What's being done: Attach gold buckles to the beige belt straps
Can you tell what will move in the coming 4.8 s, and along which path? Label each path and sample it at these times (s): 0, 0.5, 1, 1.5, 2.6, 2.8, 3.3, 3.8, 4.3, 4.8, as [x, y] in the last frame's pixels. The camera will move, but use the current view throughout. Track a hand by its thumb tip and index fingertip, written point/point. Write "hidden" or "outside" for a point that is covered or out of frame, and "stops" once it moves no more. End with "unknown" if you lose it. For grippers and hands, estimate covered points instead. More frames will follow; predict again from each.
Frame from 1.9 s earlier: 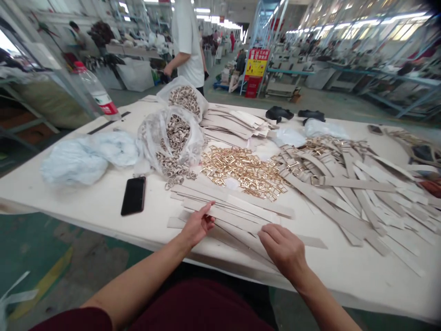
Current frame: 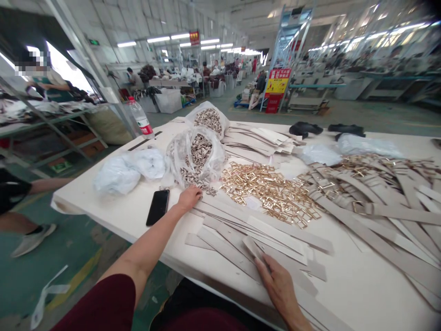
beige belt strap: [283, 285] [285, 288] [296, 288] [307, 305] [299, 308] [299, 316] [305, 315] [307, 293] [312, 299] outside
beige keeper loop: hidden [213, 190] [246, 221] [253, 241] [267, 269] [266, 278] [279, 277] [300, 267] [300, 270] [313, 291]
gold buckle: hidden hidden hidden hidden hidden hidden hidden hidden [252, 200] [278, 242]
left hand: [200, 196]/[201, 195] [215, 192]/[215, 192] [246, 224]/[249, 216] [254, 248]/[258, 237] [263, 271]/[266, 268] [264, 283]/[268, 281] [274, 277]/[269, 284] [250, 200]/[248, 203] [256, 199]/[255, 198] [276, 242]/[275, 239]
right hand: [258, 261]/[258, 256] [261, 262]/[260, 255] [270, 251]/[266, 236] [267, 266]/[259, 252] [273, 287]/[267, 257] [270, 294]/[264, 260] [275, 279]/[270, 274] [296, 266]/[289, 267] [297, 267]/[289, 267] [309, 288]/[301, 281]

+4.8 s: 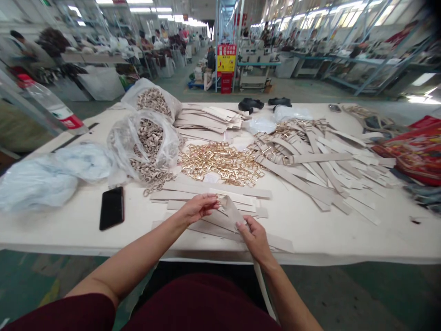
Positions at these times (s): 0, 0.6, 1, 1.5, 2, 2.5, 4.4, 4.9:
beige belt strap: [250, 246] [252, 249] [256, 250] [254, 253] [250, 254] [241, 259] hidden [203, 219]
gold buckle: [220, 200] [222, 212] [224, 215] [222, 210] [225, 225] [224, 231] hidden hidden
left hand: [217, 199]/[218, 198] [220, 212]/[219, 211] [221, 216]/[223, 219] [218, 212]/[221, 216] [222, 225]/[223, 230] [220, 231]/[225, 226] unknown
right hand: [239, 223]/[237, 221] [242, 230]/[240, 230] [246, 229]/[245, 230] [246, 240]/[243, 241] [241, 242]/[237, 242] [231, 231]/[236, 242] unknown

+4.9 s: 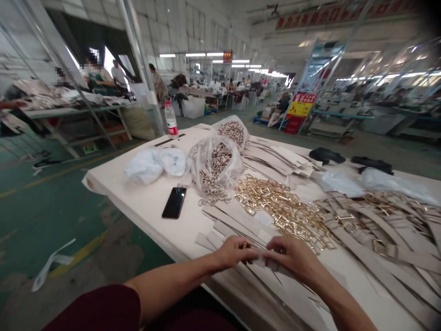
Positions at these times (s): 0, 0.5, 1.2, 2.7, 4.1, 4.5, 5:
beige belt strap: [283, 269] [276, 248] [281, 250] [286, 255] [297, 253] [317, 263] outside
beige keeper loop: hidden hidden hidden hidden [261, 254] [282, 253] outside
gold buckle: hidden hidden hidden [248, 258] [250, 252] [260, 247] [264, 313]
beige keeper loop: hidden hidden [215, 196] [249, 244] [256, 252] [272, 251] outside
left hand: [258, 256]/[257, 255] [238, 243]/[237, 246] [240, 243]/[240, 245] [248, 251]/[249, 252] [259, 254]/[259, 247] [270, 252]/[268, 244] [277, 328]/[272, 314]
right hand: [266, 254]/[270, 255] [213, 200]/[212, 201] [214, 197]/[216, 199] [252, 244]/[251, 242] [259, 253]/[257, 250] [281, 265]/[282, 244] outside

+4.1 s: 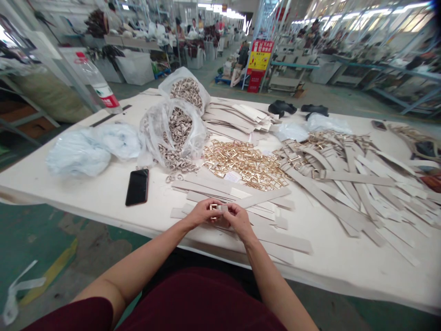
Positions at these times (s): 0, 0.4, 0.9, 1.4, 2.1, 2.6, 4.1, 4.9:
beige belt strap: [254, 200] [263, 201] [303, 300] [244, 279] [263, 299] [260, 304] [253, 294] [324, 278]
beige keeper loop: [225, 211] [241, 204] [252, 270] hidden hidden hidden hidden [329, 267]
gold buckle: [214, 212] [220, 205] [228, 256] [228, 263] [234, 263] [233, 274] [254, 277] [308, 257]
beige keeper loop: [220, 211] [231, 205] [245, 268] [240, 275] [242, 265] [240, 276] [259, 283] [318, 261]
left hand: [222, 211]/[223, 206] [228, 207]/[228, 200] [239, 262]/[236, 253] [239, 274]/[236, 267] [241, 262]/[240, 256] [242, 290]/[247, 277] [261, 293]/[266, 280] [247, 251]/[251, 246]
right hand: [223, 211]/[221, 209] [241, 214]/[240, 197] [249, 283]/[248, 263] [232, 284]/[233, 261] [241, 264]/[243, 273] [245, 278]/[245, 285] [263, 287]/[260, 293] [341, 272]/[339, 279]

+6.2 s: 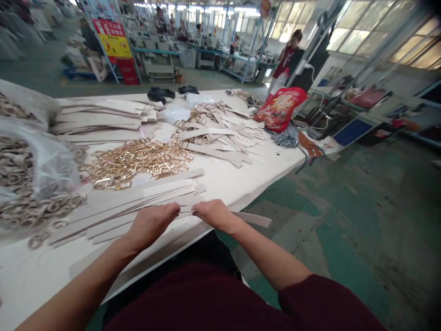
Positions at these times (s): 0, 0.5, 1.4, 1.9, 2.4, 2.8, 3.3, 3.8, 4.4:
beige belt strap: [203, 213] [208, 250] [184, 224] [183, 220] [180, 216] [190, 213] [205, 221] [189, 219] [202, 221]
beige keeper loop: hidden hidden hidden [52, 203] [130, 193] [152, 196] [160, 203] [162, 212] [184, 200]
left hand: [172, 215]/[172, 215] [167, 242]/[174, 228] [57, 214]/[65, 210] [54, 201]/[56, 202] [124, 192]/[129, 188] [151, 200]/[157, 192] [160, 207]/[163, 201] [158, 210]/[159, 204] [115, 186]/[120, 184]
right hand: [199, 214]/[200, 213] [173, 234]/[173, 248] [156, 220]/[158, 222] [153, 218]/[158, 224] [154, 208]/[157, 217] [167, 203]/[165, 204] [170, 209]/[172, 207] [162, 219]/[167, 196] [178, 203]/[180, 203]

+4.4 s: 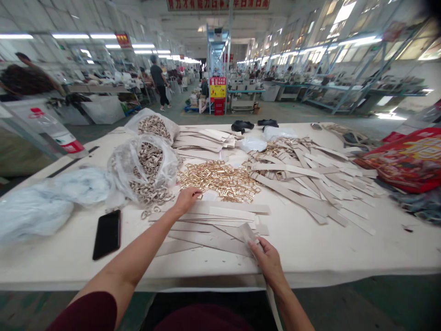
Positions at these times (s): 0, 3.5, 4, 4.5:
beige belt strap: [266, 274] hidden hidden outside
gold buckle: [200, 194] hidden hidden [292, 257]

